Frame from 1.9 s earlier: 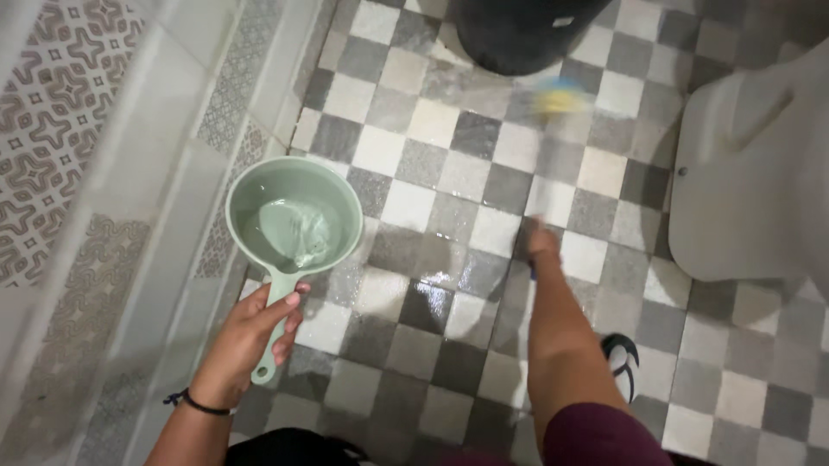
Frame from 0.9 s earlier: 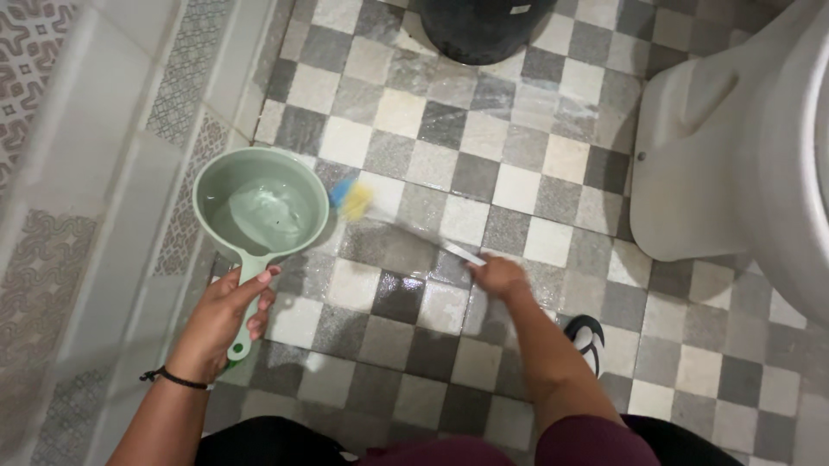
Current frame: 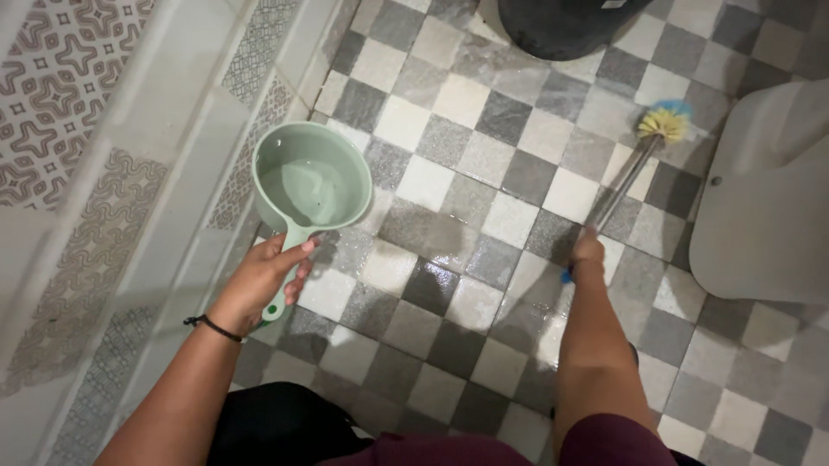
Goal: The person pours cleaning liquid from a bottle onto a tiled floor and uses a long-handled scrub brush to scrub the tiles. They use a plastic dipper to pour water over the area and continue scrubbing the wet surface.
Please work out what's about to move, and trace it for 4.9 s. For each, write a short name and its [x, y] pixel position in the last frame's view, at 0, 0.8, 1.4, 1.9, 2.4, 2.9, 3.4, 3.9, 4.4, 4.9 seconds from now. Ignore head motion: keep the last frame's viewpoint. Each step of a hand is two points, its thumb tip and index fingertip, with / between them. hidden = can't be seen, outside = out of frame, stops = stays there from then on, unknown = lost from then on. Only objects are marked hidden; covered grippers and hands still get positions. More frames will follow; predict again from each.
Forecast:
pale green plastic dipper: [311, 184] [314, 177] [329, 163] [343, 146] [330, 156] [331, 142] [335, 144] [340, 142] [344, 146] [331, 144]
long-handled scrub brush with yellow and blue bristles: [624, 184] [497, 187] [544, 121] [534, 29] [463, 63] [464, 172] [452, 215] [441, 125] [519, 5] [501, 53]
left hand: [312, 246]/[318, 248] [315, 237]/[324, 238] [344, 223]/[340, 240] [370, 203]/[368, 213] [364, 200]/[361, 214] [368, 189]/[364, 198] [370, 192]/[366, 202] [373, 192]/[369, 201] [377, 192]/[372, 205] [364, 195]/[360, 205]
right hand: [594, 220]/[579, 237] [509, 242]/[517, 255] [557, 177]/[562, 200] [553, 75]/[559, 98] [512, 84]/[527, 85] [512, 151]/[516, 148] [509, 179]/[511, 169] [492, 129]/[500, 137] [525, 54]/[531, 80] [533, 98]/[547, 92]

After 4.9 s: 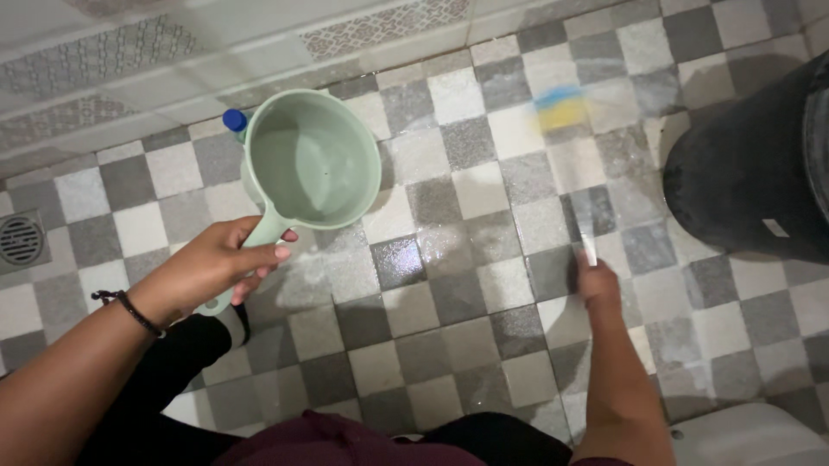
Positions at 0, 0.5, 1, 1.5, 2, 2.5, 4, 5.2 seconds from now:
pale green plastic dipper: [310, 167] [319, 175] [325, 172] [326, 170] [329, 168] [325, 168] [328, 164] [331, 163]
long-handled scrub brush with yellow and blue bristles: [578, 188] [446, 223] [446, 187] [463, 207] [542, 158] [639, 154] [433, 210] [446, 170]
left hand: [290, 249]/[292, 244] [294, 256]/[298, 246] [303, 247]/[306, 243] stops
right hand: [568, 252]/[585, 255] [494, 249]/[506, 239] [497, 224]/[513, 222] [503, 248]/[518, 249] [530, 222]/[531, 233] [592, 191]/[584, 217] [472, 239]/[487, 238] [484, 215]/[502, 207]

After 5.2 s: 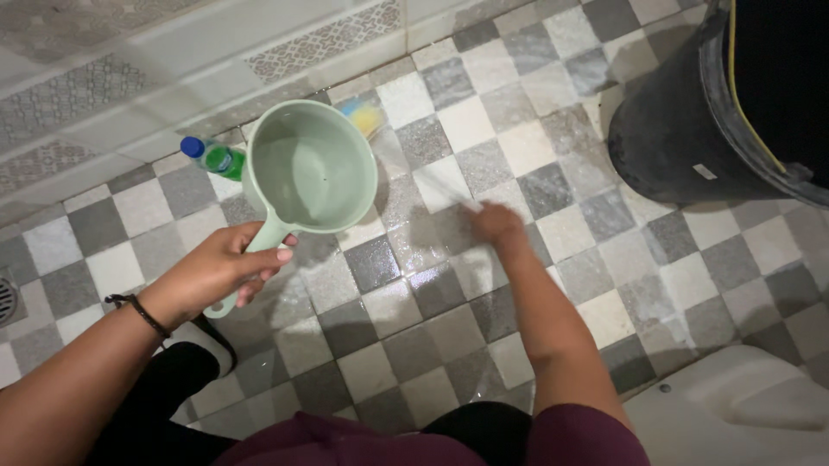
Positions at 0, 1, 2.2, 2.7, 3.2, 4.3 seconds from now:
pale green plastic dipper: [310, 173] [256, 151] [217, 142] [221, 144] [203, 142] [230, 141]
long-handled scrub brush with yellow and blue bristles: [427, 175] [393, 265] [486, 275] [488, 334] [320, 250] [371, 210]
left hand: [290, 254]/[292, 251] [226, 219]/[235, 221] [156, 200]/[174, 196] [156, 202]/[179, 197] [158, 216]/[170, 202] [166, 204]/[190, 196]
right hand: [469, 213]/[485, 204] [411, 310]/[423, 316] [445, 288]/[425, 289] [434, 345]/[414, 357] [306, 317]/[318, 325] [364, 268]/[382, 279]

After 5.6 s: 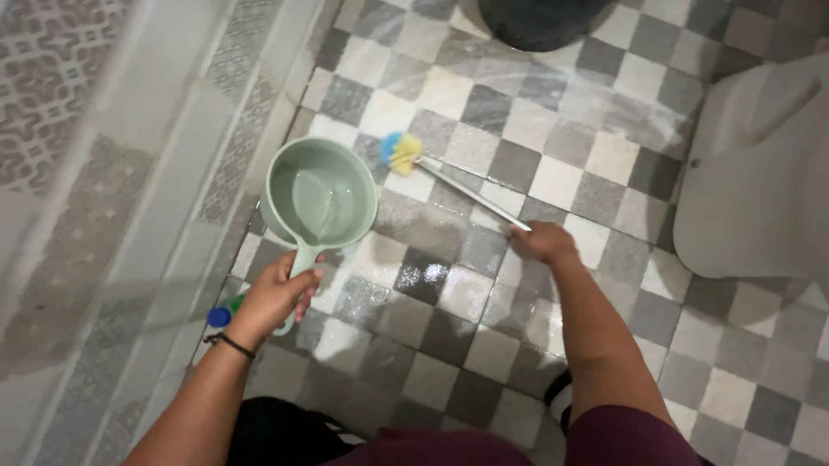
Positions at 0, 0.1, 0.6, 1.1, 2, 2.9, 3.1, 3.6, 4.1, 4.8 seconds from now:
pale green plastic dipper: [320, 199] [319, 197] [328, 172] [324, 169] [319, 180] [318, 190] [322, 187] [330, 187] [315, 204] [305, 172]
long-handled scrub brush with yellow and blue bristles: [469, 194] [517, 167] [462, 244] [425, 278] [568, 193] [492, 173] [421, 217] [547, 181] [598, 186] [418, 249]
left hand: [317, 274]/[324, 262] [319, 271]/[325, 259] [339, 258]/[340, 243] [340, 249]/[344, 235] [333, 254]/[338, 246] [331, 262]/[334, 250] [332, 259]/[336, 250] [338, 256]/[339, 253] [324, 278]/[328, 269] [328, 241]/[328, 231]
right hand: [512, 227]/[526, 238] [540, 213]/[556, 220] [523, 257]/[522, 249] [481, 284]/[492, 277] [571, 244]/[570, 267] [501, 224]/[498, 234] [462, 234]/[472, 230] [544, 230]/[541, 250] [574, 228]/[567, 250] [470, 281]/[482, 270]

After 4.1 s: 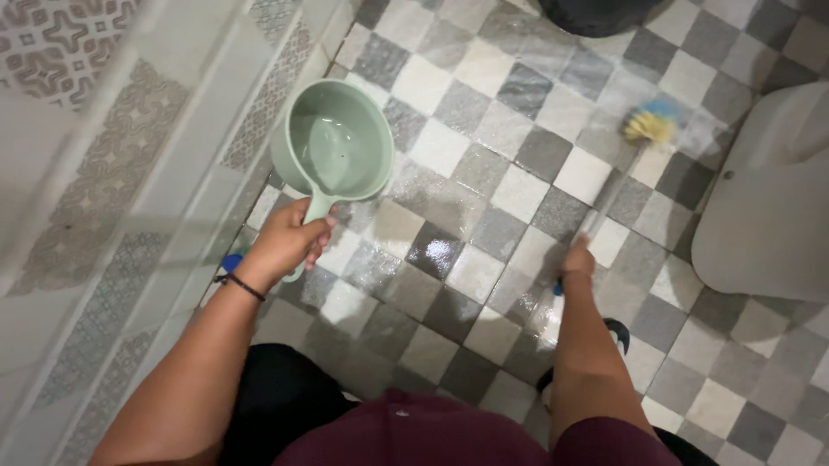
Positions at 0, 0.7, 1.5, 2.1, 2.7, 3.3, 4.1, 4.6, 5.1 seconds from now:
pale green plastic dipper: [334, 148] [329, 114] [323, 115] [321, 96] [362, 90] [353, 100] [347, 95] [351, 86] [350, 81]
long-handled scrub brush with yellow and blue bristles: [614, 190] [424, 221] [546, 184] [478, 145] [503, 69] [499, 45] [525, 21] [512, 29] [469, 107]
left hand: [331, 224]/[336, 217] [340, 189]/[342, 180] [325, 188]/[330, 183] [337, 178]/[338, 171] [387, 146]/[386, 151] [392, 167]/[385, 165] [386, 161]/[381, 159] [387, 151]/[385, 154] [386, 145]/[384, 146]
right hand: [582, 227]/[571, 250] [471, 261]/[484, 254] [544, 240]/[558, 254] [517, 184]/[532, 185] [545, 100]/[553, 105] [534, 83]/[540, 99] [534, 71]/[531, 102] [530, 79]/[532, 103] [519, 115]/[525, 113]

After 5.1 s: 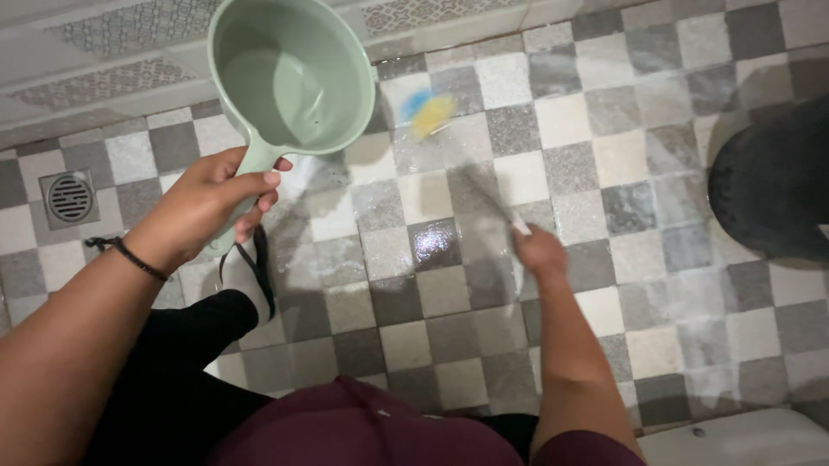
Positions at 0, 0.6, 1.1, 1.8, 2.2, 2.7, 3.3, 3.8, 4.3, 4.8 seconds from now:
pale green plastic dipper: [290, 82] [295, 84] [298, 94] [319, 53] [307, 66] [276, 50] [251, 25] [234, 15] [224, 53] [236, 88]
long-handled scrub brush with yellow and blue bristles: [479, 181] [448, 205] [430, 199] [425, 226] [520, 277] [573, 294] [492, 204] [587, 207] [546, 146] [390, 222]
left hand: [273, 177]/[289, 173] [279, 176]/[290, 175] [279, 181]/[290, 182] [275, 139]/[297, 137] [255, 134]/[278, 137] [222, 119]/[249, 125] [212, 99]/[234, 110] [214, 102]/[218, 117] [212, 140]/[231, 140] [222, 134]/[219, 148]
right hand: [513, 228]/[524, 228] [501, 242]/[510, 241] [473, 237]/[484, 240] [475, 278]/[488, 280] [511, 338]/[511, 356] [510, 316]/[517, 322] [463, 257]/[450, 276] [539, 241]/[520, 262] [548, 211]/[541, 231] [449, 261]/[459, 261]

